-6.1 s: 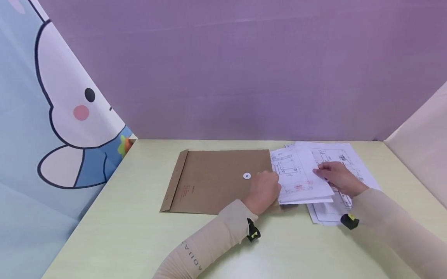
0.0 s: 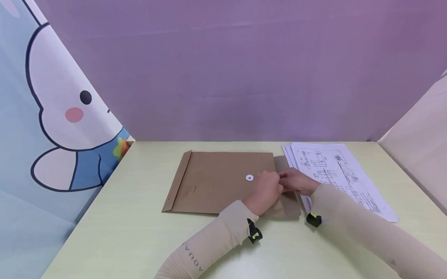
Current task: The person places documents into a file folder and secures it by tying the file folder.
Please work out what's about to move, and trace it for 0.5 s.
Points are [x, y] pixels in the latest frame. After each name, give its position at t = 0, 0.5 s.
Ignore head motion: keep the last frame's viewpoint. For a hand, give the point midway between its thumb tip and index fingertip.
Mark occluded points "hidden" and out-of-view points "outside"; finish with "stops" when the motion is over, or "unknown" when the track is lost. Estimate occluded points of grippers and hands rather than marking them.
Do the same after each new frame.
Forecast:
right hand: [272, 184] [304, 163]

